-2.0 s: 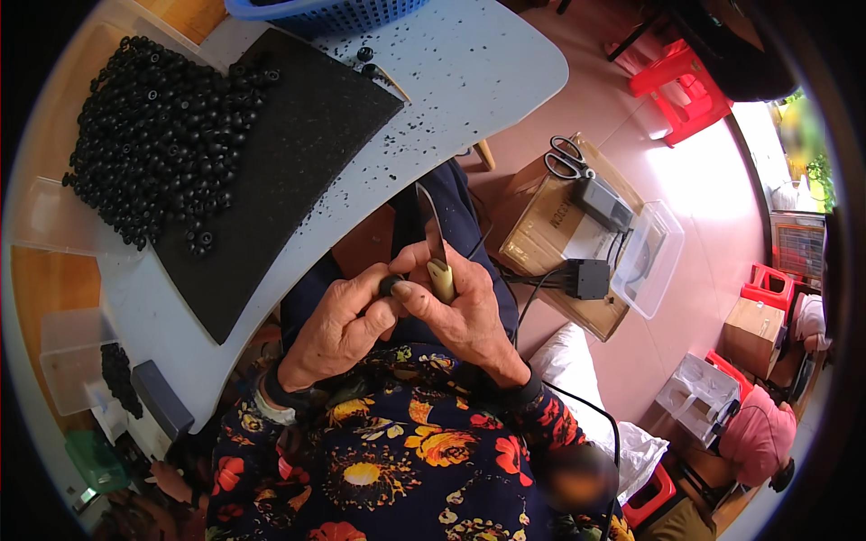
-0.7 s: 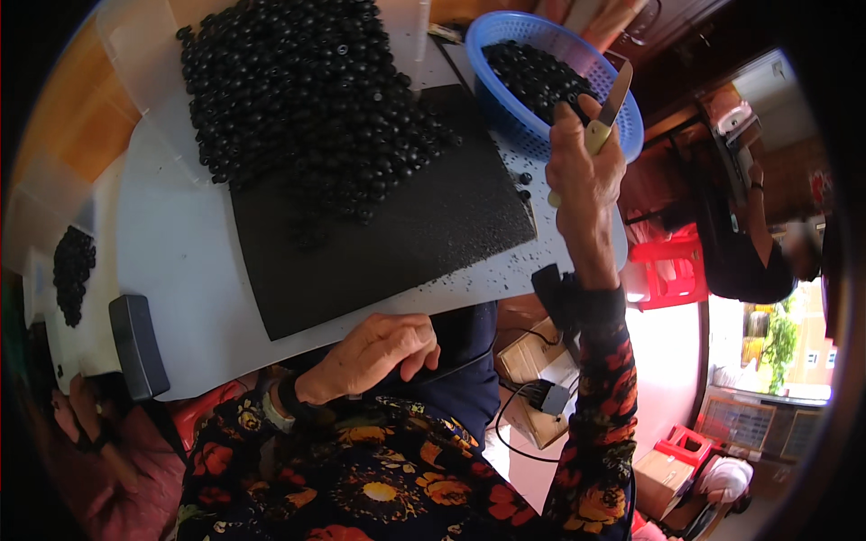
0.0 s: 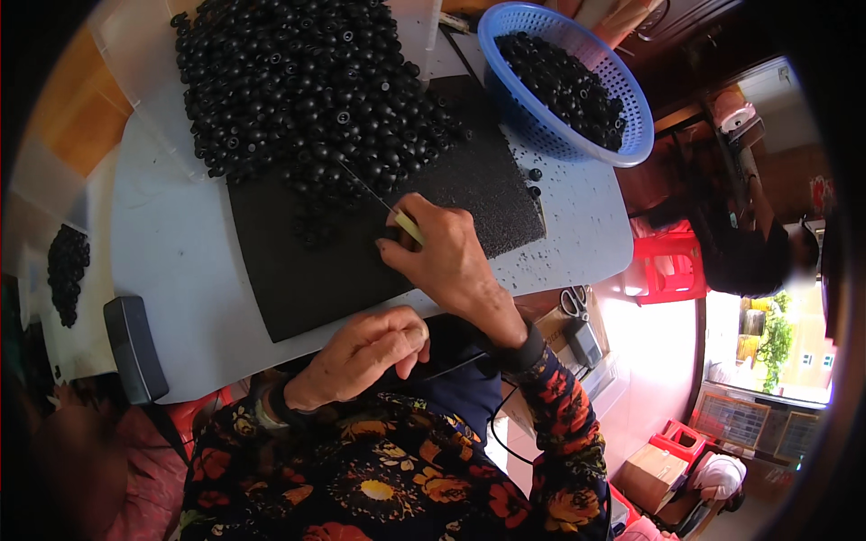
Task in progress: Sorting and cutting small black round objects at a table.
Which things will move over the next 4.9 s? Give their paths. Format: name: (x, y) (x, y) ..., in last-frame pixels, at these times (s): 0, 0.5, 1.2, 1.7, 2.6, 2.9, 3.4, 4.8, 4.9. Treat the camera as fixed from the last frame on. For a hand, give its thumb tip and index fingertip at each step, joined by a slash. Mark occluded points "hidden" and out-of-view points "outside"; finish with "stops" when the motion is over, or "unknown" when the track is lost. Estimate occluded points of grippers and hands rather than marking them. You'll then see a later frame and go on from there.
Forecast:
small knife with pale yellow handle: (395, 214) (458, 312) (514, 324) (464, 349) (464, 349) (464, 349) (467, 350) stops
small black round cap: (391, 235) (445, 317) (456, 322) (462, 330) (463, 333) (462, 333) (468, 335) stops
left hand: (410, 333)/(415, 354) (435, 327)/(435, 323) (455, 332)/(461, 328) (461, 345)/(458, 324) (458, 344)/(469, 332) (456, 342)/(469, 333) (470, 345)/(467, 338) (468, 349)/(479, 334) (466, 350)/(478, 335)
right hand: (387, 247)/(402, 226) (456, 332)/(461, 310) (482, 334)/(478, 329) (455, 362)/(474, 356) (452, 364)/(474, 355) (451, 365)/(473, 354) (457, 363)/(477, 352) (450, 365)/(476, 359) (450, 364)/(476, 359)

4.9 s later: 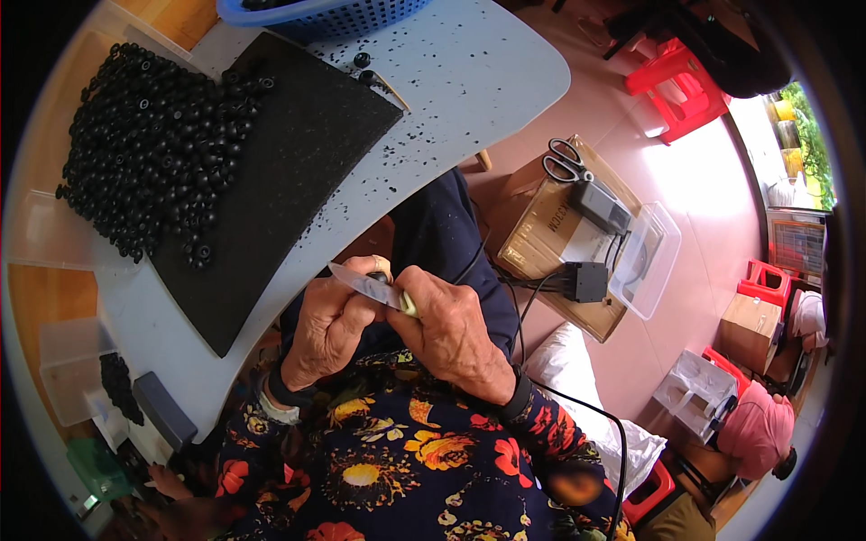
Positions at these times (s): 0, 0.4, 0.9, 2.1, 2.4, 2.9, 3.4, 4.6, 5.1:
small knife with pale yellow handle: (392, 296) (392, 296) (394, 296) (420, 256) (427, 247) outside (211, 237) (369, 244) (370, 252)
small black round cap: hidden hidden hidden hidden hidden hidden (210, 247) (345, 267) hidden
left hand: (374, 293)/(388, 268) (375, 291)/(390, 267) (366, 290)/(386, 275) (390, 299)/(382, 288) (383, 302)/(376, 302) (340, 299)/(353, 309) (349, 382)/(337, 369) (319, 281)/(349, 263) (328, 282)/(348, 252)
right hand: (379, 313)/(405, 296) (379, 313)/(405, 294) (391, 315)/(409, 298) (387, 285)/(390, 273) (398, 263)/(392, 274) (333, 10)/(339, 30) (223, 251)/(207, 233) (363, 284)/(359, 257) (377, 287)/(381, 262)

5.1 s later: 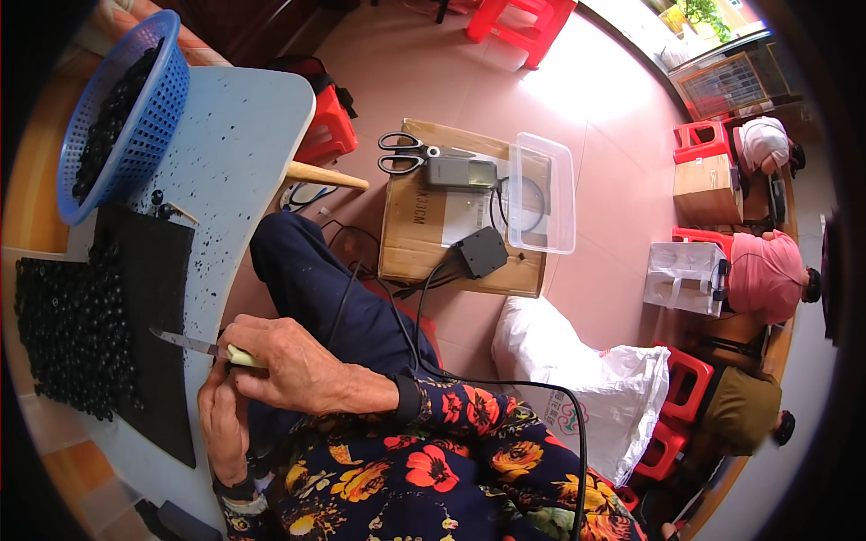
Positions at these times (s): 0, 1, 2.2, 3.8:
small knife with pale yellow handle: (222, 352) (232, 361) (233, 387) (247, 370)
small black round cap: hidden hidden (218, 422) (235, 396)
left hand: (222, 382)/(229, 350) (242, 387)/(252, 359) (224, 424)/(237, 420) (243, 402)/(256, 396)
right hand: (242, 375)/(233, 355) (248, 381)/(245, 368) (236, 397)/(241, 397) (258, 380)/(269, 376)

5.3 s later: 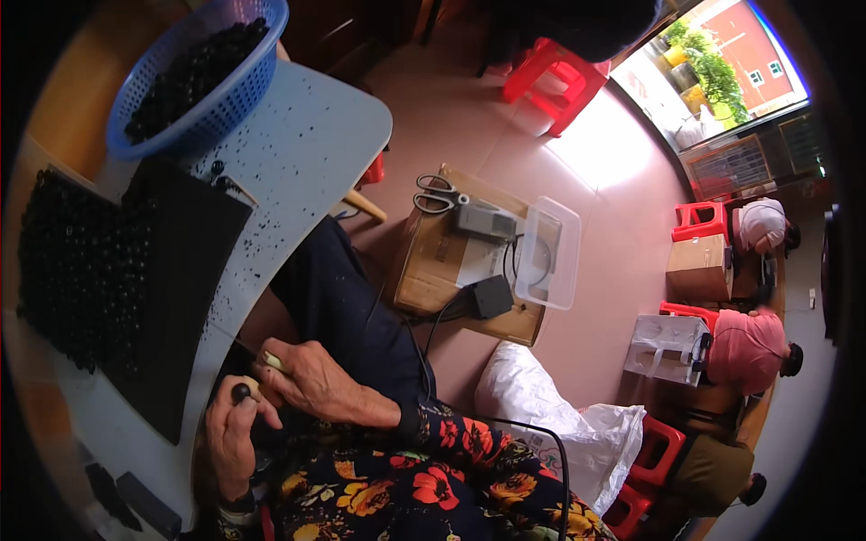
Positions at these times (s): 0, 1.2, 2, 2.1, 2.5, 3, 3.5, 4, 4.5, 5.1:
small knife with pale yellow handle: (264, 357) (246, 362) (258, 355) (251, 355) (249, 335) (257, 323) (267, 383) (267, 384) (282, 383) (298, 345)
small black round cap: (241, 392) (215, 392) (239, 392) (233, 390) (232, 383) (239, 381) (234, 382) (237, 383) (246, 384) (262, 392)
left hand: (246, 397)/(259, 400) (221, 397)/(234, 398) (239, 402)/(251, 386) (237, 401)/(246, 379) (235, 391)/(245, 387) (238, 387)/(252, 382) (234, 392)/(245, 387) (236, 392)/(250, 387) (249, 400)/(259, 390) (266, 400)/(268, 392)
right hand: (262, 369)/(272, 369) (249, 380)/(245, 368) (247, 384)/(239, 380) (240, 387)/(234, 381) (231, 368)/(239, 363) (246, 352)/(247, 351) (266, 391)/(275, 378) (270, 398)/(275, 380) (280, 391)/(288, 377) (273, 371)/(298, 378)

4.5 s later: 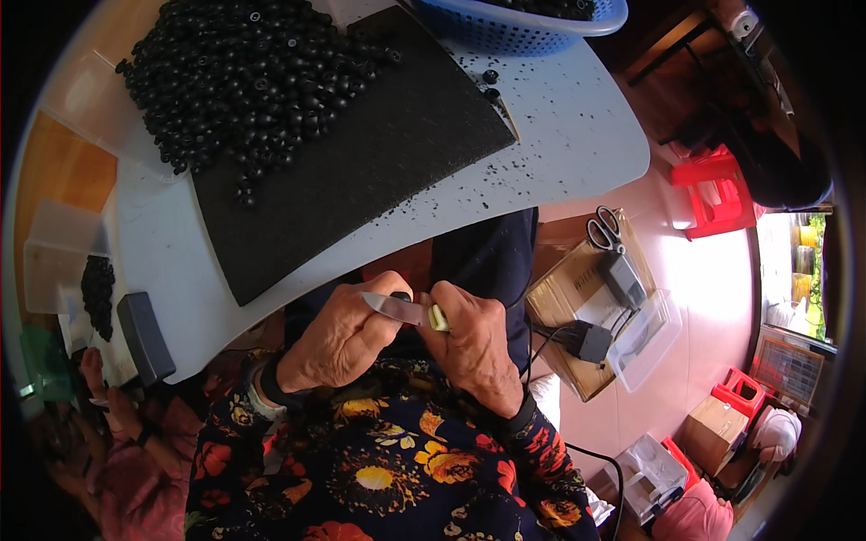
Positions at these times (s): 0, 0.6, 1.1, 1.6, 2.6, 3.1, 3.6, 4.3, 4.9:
small knife with pale yellow handle: (425, 314) (484, 294) (486, 270) (416, 309) (481, 291) (429, 246) outside (410, 119) (397, 250)
small black round cap: (401, 298) (414, 315) (399, 299) (394, 289) (399, 302) (396, 281) hidden hidden hidden
small black round cap: hidden hidden hidden hidden hidden hidden hidden (385, 150) (370, 253)
left hand: (397, 317)/(406, 310) (413, 326)/(421, 319) (402, 309)/(415, 312) (395, 297)/(405, 303) (404, 311)/(410, 307) (407, 297)/(410, 290) (354, 277)/(375, 299) (342, 257)/(363, 263) (356, 252)/(377, 240)
right hand: (415, 318)/(437, 312) (444, 303)/(454, 322) (444, 281)/(446, 294) (411, 323)/(427, 307) (451, 295)/(455, 297) (402, 278)/(414, 262) (430, 21)/(449, 11) (384, 170)/(383, 138) (377, 275)/(360, 229)

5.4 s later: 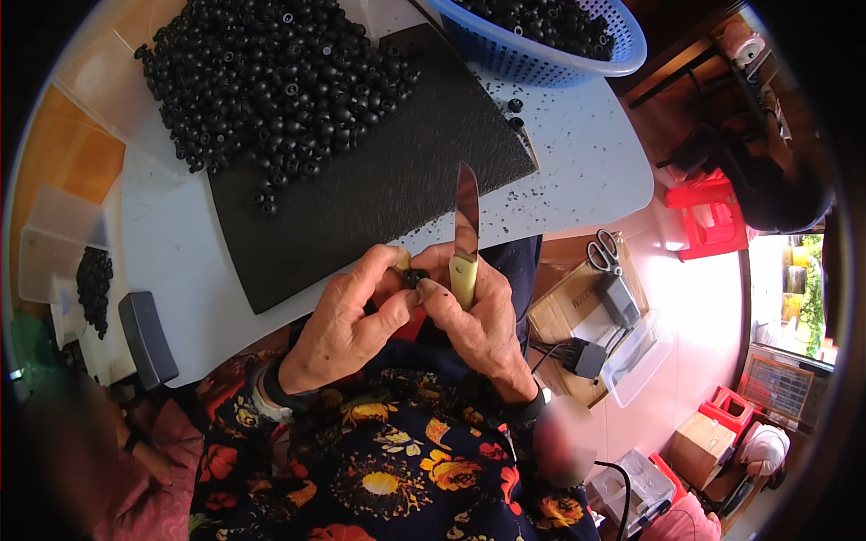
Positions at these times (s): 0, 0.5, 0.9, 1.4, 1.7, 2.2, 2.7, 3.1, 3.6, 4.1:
small knife with pale yellow handle: (464, 253) (461, 256) (456, 271) (481, 264) (487, 262) (449, 303) (488, 280) (483, 291) (451, 320) (441, 327)
small black round cap: (413, 279) (410, 271) (414, 274) (409, 273) (418, 285) (422, 284) (427, 293) (428, 299) (426, 299) (426, 307)
left hand: (412, 295)/(409, 270) (397, 272)/(414, 283) (413, 284)/(423, 290) (403, 276)/(421, 276) (415, 285)/(425, 291) (407, 287)/(430, 285) (426, 306)/(439, 304) (435, 312)/(441, 315) (424, 312)/(424, 313) (424, 319)/(428, 313)
right hand: (428, 284)/(422, 262) (422, 281)/(408, 262) (427, 284)/(414, 264) (433, 279)/(424, 278) (436, 282)/(430, 283) (441, 311)/(457, 310) (455, 296)/(452, 277) (438, 316)/(436, 290) (443, 330)/(462, 323) (430, 340)/(453, 326)

